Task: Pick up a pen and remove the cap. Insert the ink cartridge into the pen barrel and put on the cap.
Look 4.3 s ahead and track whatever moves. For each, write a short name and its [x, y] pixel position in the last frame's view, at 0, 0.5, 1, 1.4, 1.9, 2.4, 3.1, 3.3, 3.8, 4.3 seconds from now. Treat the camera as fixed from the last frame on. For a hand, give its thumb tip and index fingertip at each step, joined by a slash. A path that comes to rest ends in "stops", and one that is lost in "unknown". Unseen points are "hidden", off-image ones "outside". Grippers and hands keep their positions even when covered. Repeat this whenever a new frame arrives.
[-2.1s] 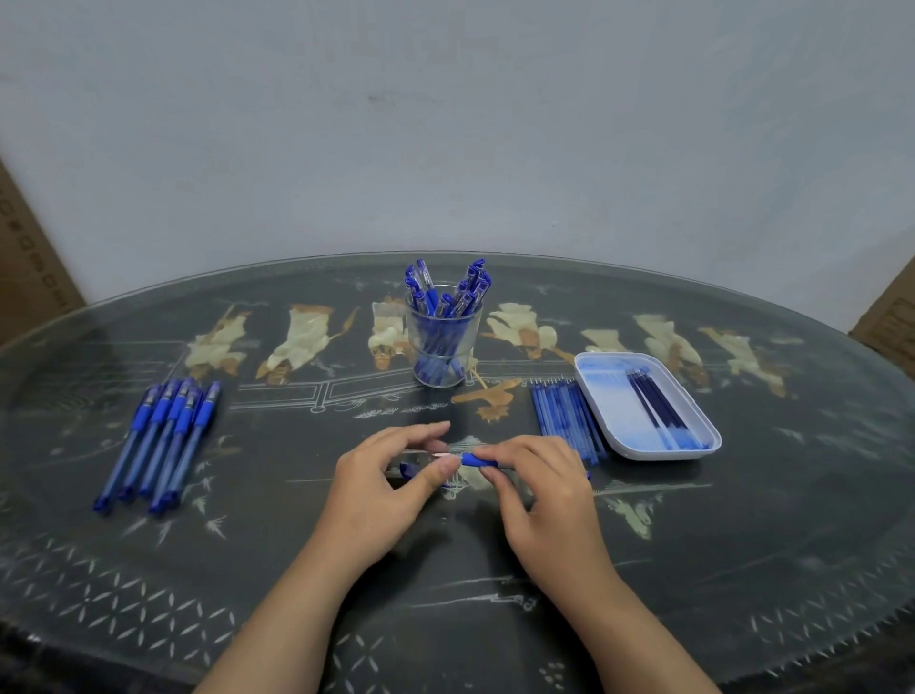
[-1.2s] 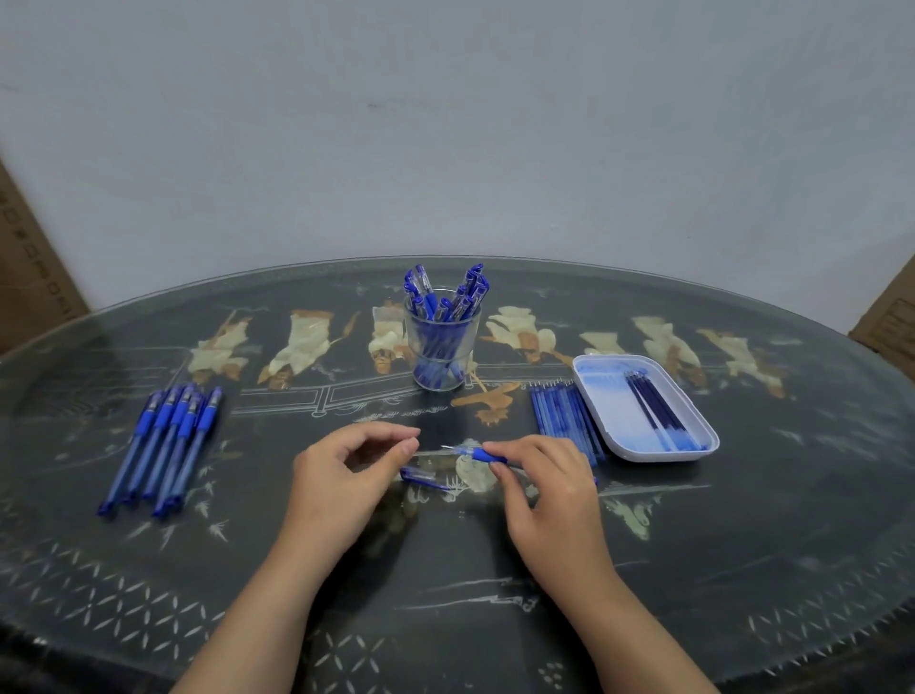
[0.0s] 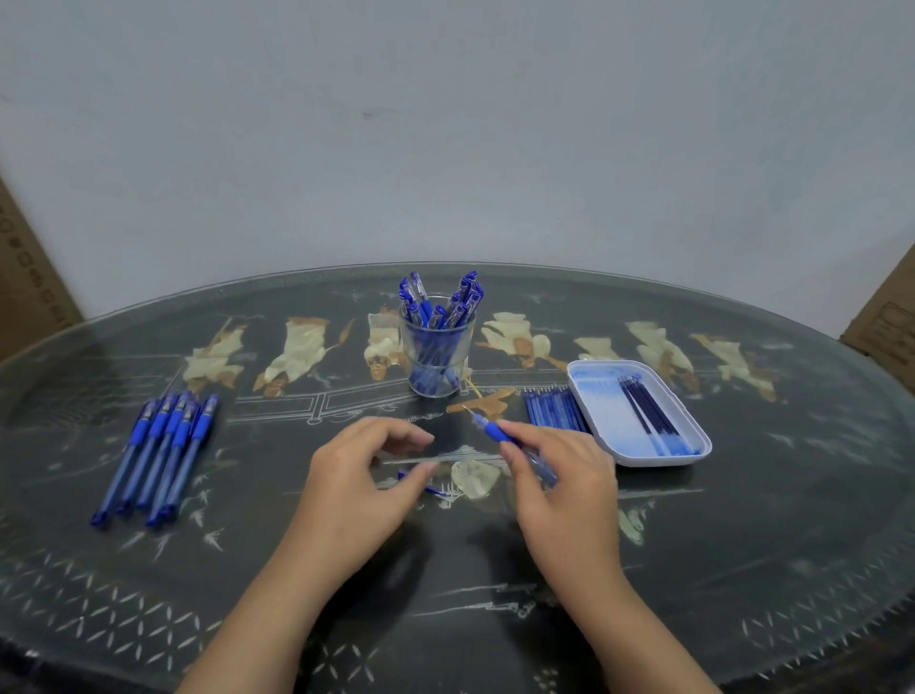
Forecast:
blue grip pen barrel: [520, 449] [489, 472] [494, 486] [496, 491] [392, 416] [391, 418] [397, 419] [396, 419] [445, 435] [443, 437]
pale blue empty ink cartridge: hidden hidden [570, 419] [574, 416] [519, 435] [522, 434] [530, 442] stops
left hand: [431, 476]/[427, 451] [483, 512]/[483, 476] [476, 518]/[499, 477] [479, 520]/[503, 484] [394, 444]/[388, 408] [393, 444]/[386, 410] [397, 445]/[393, 414] [397, 446]/[392, 413] [446, 470]/[443, 434] [443, 470]/[442, 436]
right hand: [505, 444]/[494, 424] [509, 434]/[514, 408] [590, 404]/[578, 390] [591, 406]/[614, 376] [542, 390]/[536, 367] [524, 405]/[521, 399] [529, 402]/[516, 400] [532, 396]/[515, 398] [641, 406]/[621, 402] [640, 411]/[615, 407]

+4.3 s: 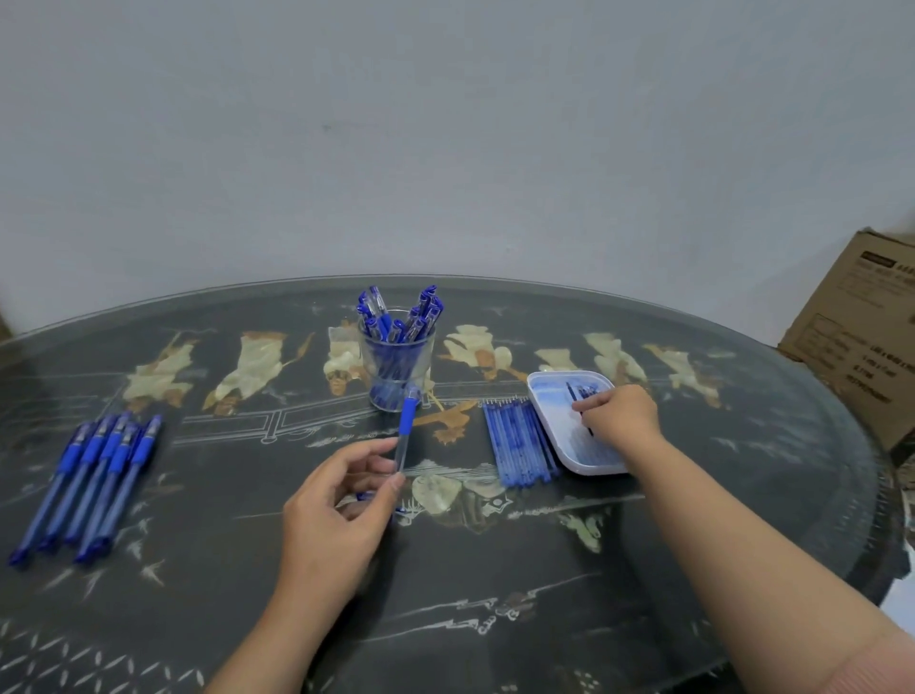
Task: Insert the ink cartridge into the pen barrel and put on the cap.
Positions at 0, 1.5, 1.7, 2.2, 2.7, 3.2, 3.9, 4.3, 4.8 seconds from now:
blue grip pen barrel: [402, 454] [432, 489] [433, 488] [432, 486] [431, 488] [425, 479] [322, 434] [351, 447] [372, 461]
small silver pen tip: hidden hidden hidden hidden hidden hidden hidden [409, 437] [437, 404]
dark blue ink cartridge: [578, 399] [523, 383] [522, 383] [528, 385] [526, 380] [482, 389] hidden hidden hidden
left hand: [402, 488]/[400, 452] [417, 515]/[436, 484] [417, 515]/[438, 482] [415, 513]/[435, 482] [413, 511]/[434, 480] [411, 507]/[429, 472] [321, 462]/[317, 431] [340, 474]/[352, 447] [352, 484]/[374, 454]
right hand: [597, 420]/[574, 417] [505, 403]/[515, 376] [502, 403]/[513, 377] [511, 401]/[524, 376] [514, 399]/[522, 375] [465, 423]/[475, 391] [375, 516]/[364, 488] [414, 443]/[411, 439] [443, 412]/[438, 406]

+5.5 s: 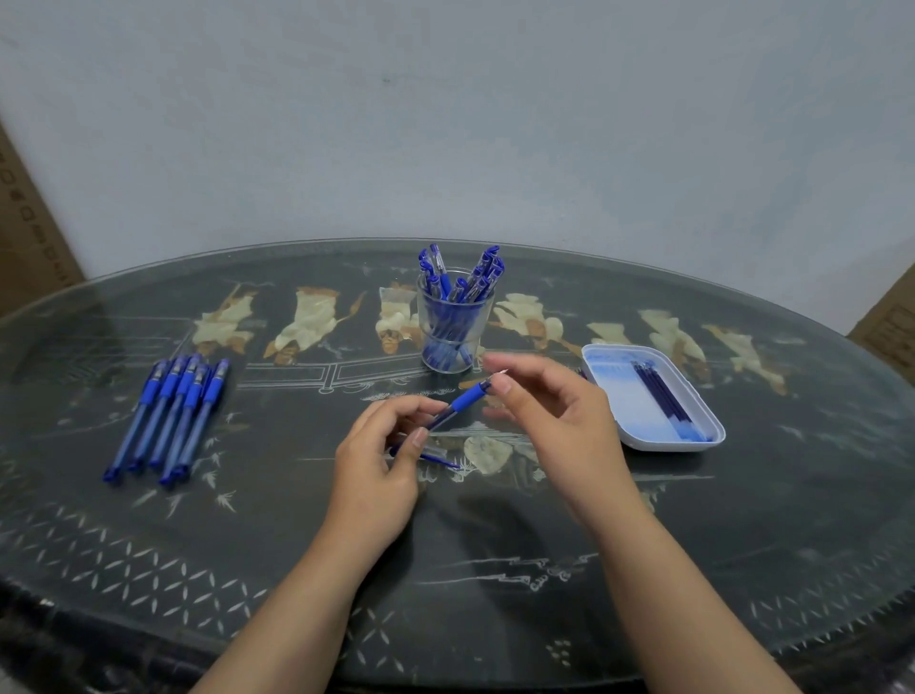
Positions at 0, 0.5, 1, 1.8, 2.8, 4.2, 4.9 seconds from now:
blue grip pen barrel: [440, 418] [440, 419] [441, 418] [446, 420] [403, 394] [446, 254] hidden
clear and blue pen cap: [437, 459] [437, 459] [437, 459] [437, 459] [466, 361] [478, 188] hidden
small silver pen tip: [497, 376] [496, 378] [499, 374] [497, 385] [420, 339] hidden hidden
left hand: [417, 440]/[444, 414] [418, 440]/[445, 416] [418, 439]/[447, 412] [421, 443]/[452, 413] [393, 427]/[402, 389] [329, 407]/[333, 377] [313, 428]/[317, 405]
right hand: [494, 386]/[486, 363] [484, 379]/[497, 391] [496, 381]/[493, 362] [498, 379]/[499, 372] [469, 358]/[469, 329] [493, 195]/[488, 161] [458, 255]/[458, 259]

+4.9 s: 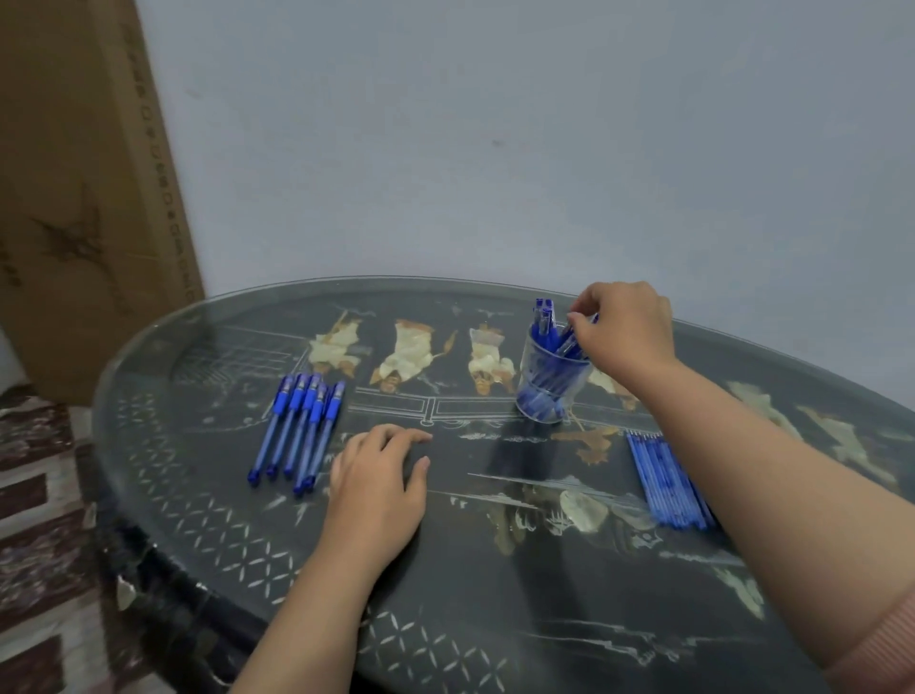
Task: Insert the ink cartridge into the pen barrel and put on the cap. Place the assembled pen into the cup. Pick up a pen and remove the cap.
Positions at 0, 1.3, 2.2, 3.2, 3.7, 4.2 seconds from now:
blue grip pen barrel: [323, 436] [328, 436] [566, 501] [632, 524] [633, 523] [654, 509]
clear and blue pen cap: [337, 393] [329, 395] [508, 475] [583, 511] [587, 511] [550, 492]
left hand: [425, 459]/[429, 437] [270, 440]/[270, 412] [508, 485]/[514, 460] [558, 501]/[572, 510] [558, 494]/[571, 508] [516, 472]/[535, 486]
right hand: [575, 313]/[572, 316] [336, 421]/[338, 425] [555, 505]/[529, 489] [606, 526]/[582, 502] [607, 525]/[583, 502] [638, 514]/[617, 493]

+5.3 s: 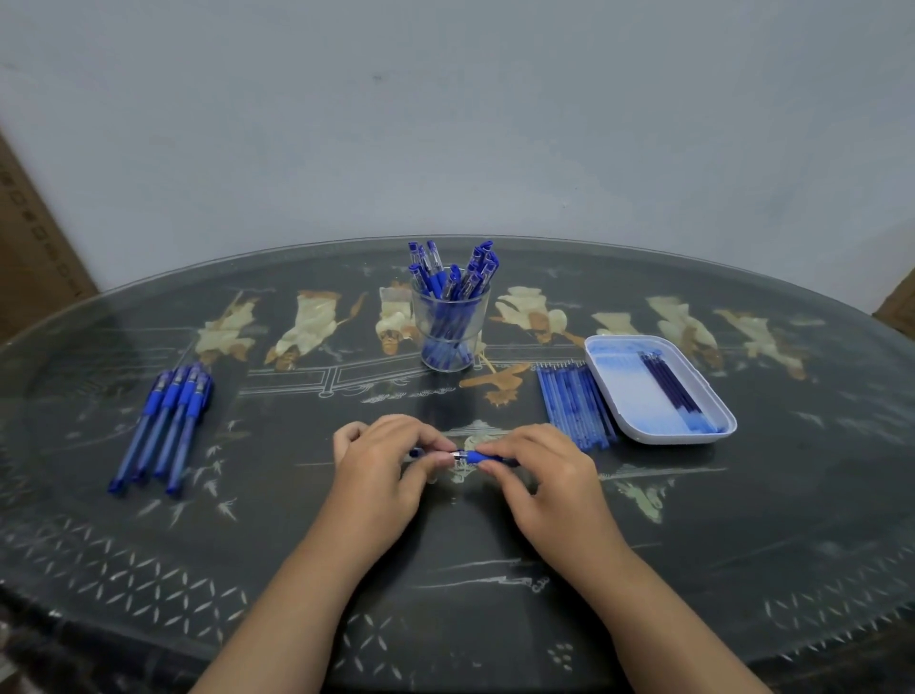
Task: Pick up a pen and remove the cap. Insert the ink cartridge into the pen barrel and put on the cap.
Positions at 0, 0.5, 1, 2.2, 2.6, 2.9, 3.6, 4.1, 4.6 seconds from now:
blue grip pen barrel: [506, 461] [507, 456] [505, 456] [517, 448] [484, 457] [479, 454] [468, 460] [394, 390] [398, 395]
pale blue empty ink cartridge: hidden hidden hidden hidden hidden hidden [559, 367] [534, 405] [544, 415]
left hand: [447, 455]/[447, 465] [448, 436]/[452, 449] [446, 452]/[449, 451] [434, 474]/[415, 447] [491, 485]/[473, 442] [480, 479]/[476, 452] [466, 477]/[469, 458] [399, 404]/[391, 386] [402, 409]/[391, 391]
right hand: [485, 464]/[480, 452] [485, 458]/[481, 446] [484, 459]/[479, 447] [496, 445]/[490, 428] [486, 423]/[494, 403] [514, 401]/[505, 388] [623, 329]/[634, 298] [538, 372]/[534, 366] [530, 382]/[527, 378]

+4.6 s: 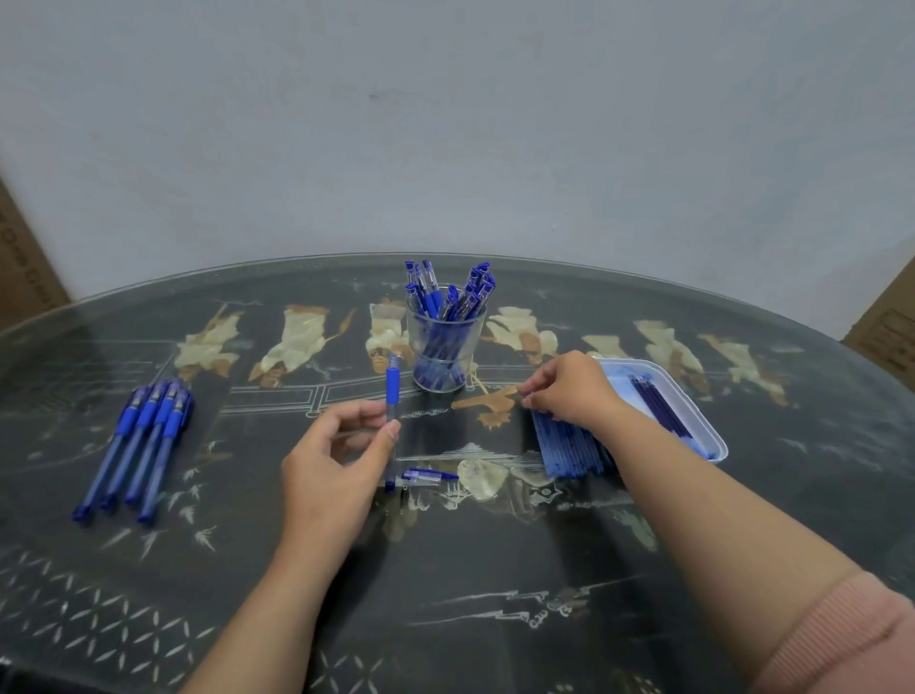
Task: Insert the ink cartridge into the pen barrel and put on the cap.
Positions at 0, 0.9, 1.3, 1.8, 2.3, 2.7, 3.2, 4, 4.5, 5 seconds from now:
blue grip pen barrel: [392, 418] [408, 426] [409, 427] [425, 439] [431, 440] [429, 436] [415, 432] [392, 428] [390, 443] [399, 430]
small silver pen tip: hidden hidden hidden hidden hidden hidden hidden hidden [435, 411] [448, 368]
dark blue ink cartridge: hidden hidden [631, 396] [530, 324] [494, 321] [479, 307] [443, 348] hidden hidden hidden
left hand: [396, 432]/[386, 414] [409, 440]/[402, 418] [412, 443]/[405, 423] [425, 451]/[426, 431] [428, 456]/[429, 433] [424, 452]/[427, 429] [413, 445]/[415, 424] [390, 443]/[393, 421] [384, 458]/[395, 439] [388, 447]/[406, 429]
right hand: [523, 404]/[520, 400] [667, 419]/[641, 407] [662, 416]/[640, 422] [515, 352]/[509, 318] [478, 342]/[473, 308] [470, 345]/[456, 312] [435, 370]/[422, 355] [422, 448]/[422, 436] [441, 419]/[439, 411] [452, 379]/[444, 371]

